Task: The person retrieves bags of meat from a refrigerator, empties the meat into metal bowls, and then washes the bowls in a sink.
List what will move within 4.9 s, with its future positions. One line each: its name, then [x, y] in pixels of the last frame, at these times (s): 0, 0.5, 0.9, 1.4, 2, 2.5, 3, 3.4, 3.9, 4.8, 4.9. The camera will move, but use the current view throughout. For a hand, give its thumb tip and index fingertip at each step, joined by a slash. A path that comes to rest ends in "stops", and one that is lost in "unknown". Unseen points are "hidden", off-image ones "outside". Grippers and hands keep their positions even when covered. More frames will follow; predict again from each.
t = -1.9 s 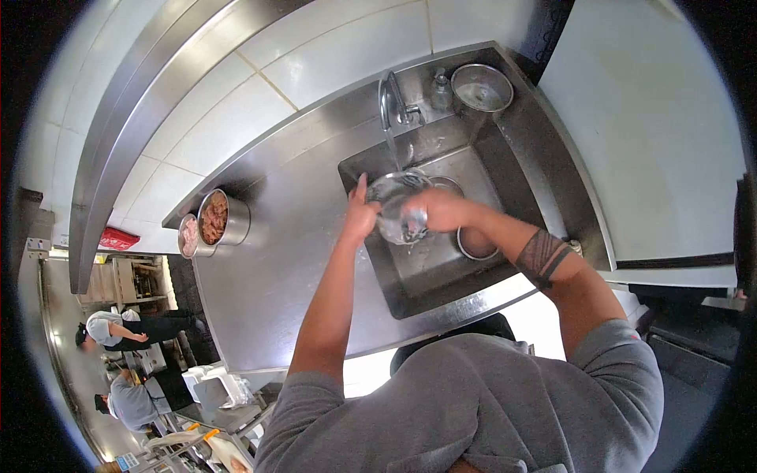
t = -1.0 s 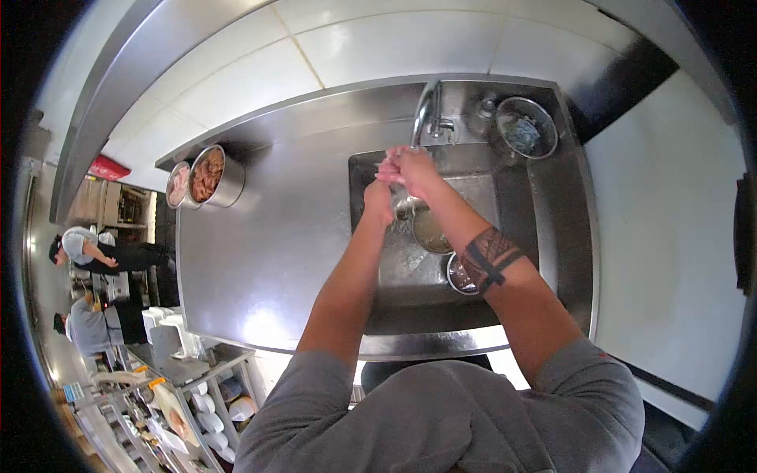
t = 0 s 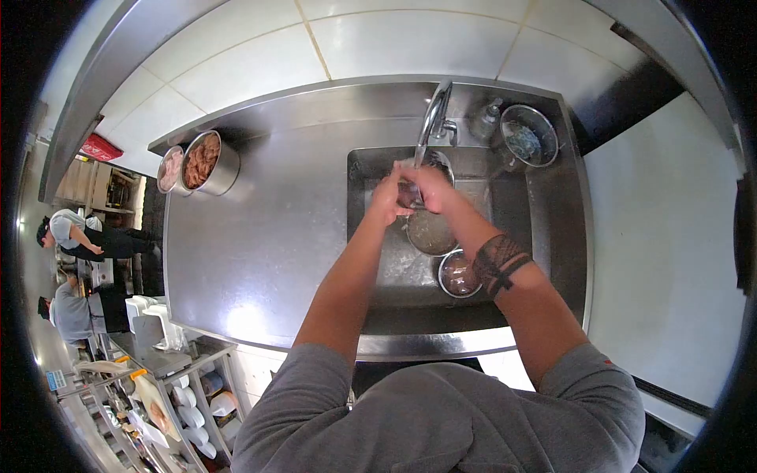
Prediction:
small steel pot: [423, 180] [415, 182] [423, 178] [413, 187] [400, 177] [400, 188] [414, 191] [410, 207] [378, 208] [402, 180] [390, 177]
left hand: [397, 160]/[405, 172] [404, 175]/[403, 174] [404, 174]/[406, 168] [403, 173]/[410, 177] [369, 167]/[382, 177] [367, 179]/[390, 190] [373, 176]/[403, 174] [412, 171]/[414, 172] [400, 230]/[399, 225] [408, 209]/[408, 206] [399, 208]/[403, 204]
right hand: [403, 164]/[397, 174] [423, 208]/[419, 201] [429, 209]/[425, 201] [409, 191]/[403, 180] [401, 213]/[404, 201] [395, 160]/[391, 157] [399, 138]/[413, 148] [386, 149]/[382, 156] [396, 144]/[393, 158] [395, 143]/[393, 153] [398, 165]/[403, 170]

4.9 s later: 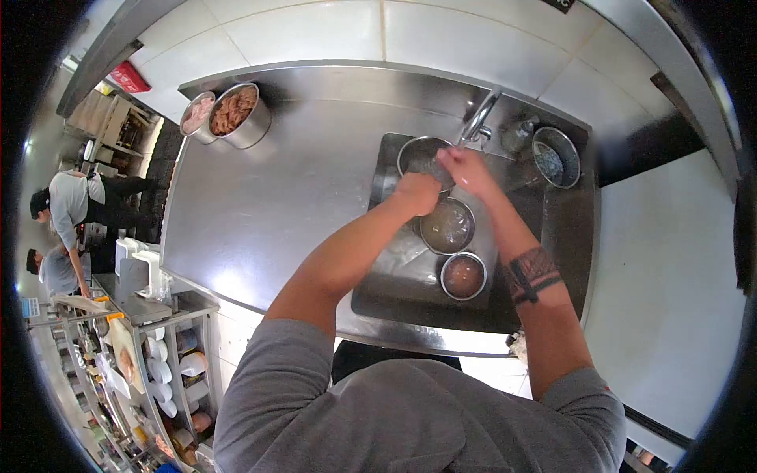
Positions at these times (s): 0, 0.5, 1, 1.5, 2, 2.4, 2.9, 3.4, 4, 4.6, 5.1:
small steel pot: [425, 164] [340, 212] [223, 288] [367, 222] [432, 170] [433, 165] [423, 173] [432, 169] [462, 184] [435, 251] [500, 255]
left hand: [426, 196]/[429, 193] [271, 235]/[258, 216] [236, 277]/[214, 263] [363, 188]/[359, 165] [355, 245]/[356, 221] [349, 228]/[339, 206] unknown
right hand: [437, 154]/[439, 161] [364, 243]/[368, 238] [229, 285]/[238, 287] [404, 217]/[398, 219] [428, 172]/[437, 166] [453, 134]/[451, 142] [437, 195]/[441, 190] [440, 171]/[441, 163] [493, 157]/[489, 156] [469, 209]/[463, 215] [543, 225]/[521, 224]

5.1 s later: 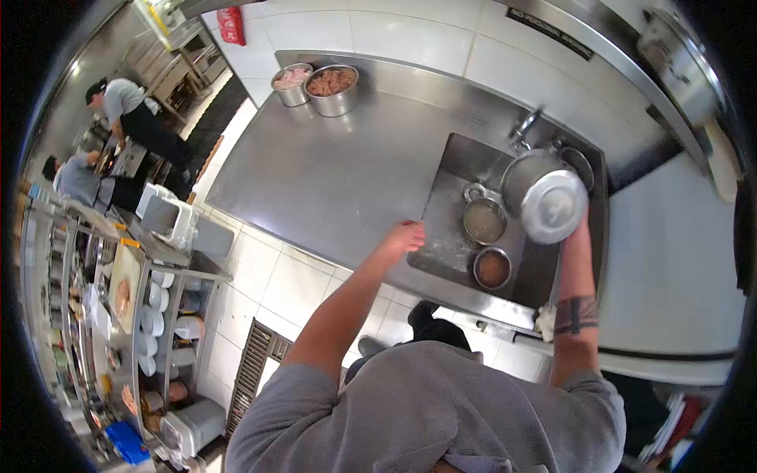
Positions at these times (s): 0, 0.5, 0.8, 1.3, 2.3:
small steel pot: [545, 197] [515, 235] [509, 195] [497, 213] [465, 225]
left hand: [421, 220]/[423, 226] [279, 340]/[283, 348] [313, 433]/[317, 439] [323, 396]/[324, 396] [290, 408]/[295, 412]
right hand: [572, 176]/[559, 176] [515, 200]/[524, 205] [518, 164]/[519, 170] [503, 180]/[510, 186] [462, 230]/[469, 216]

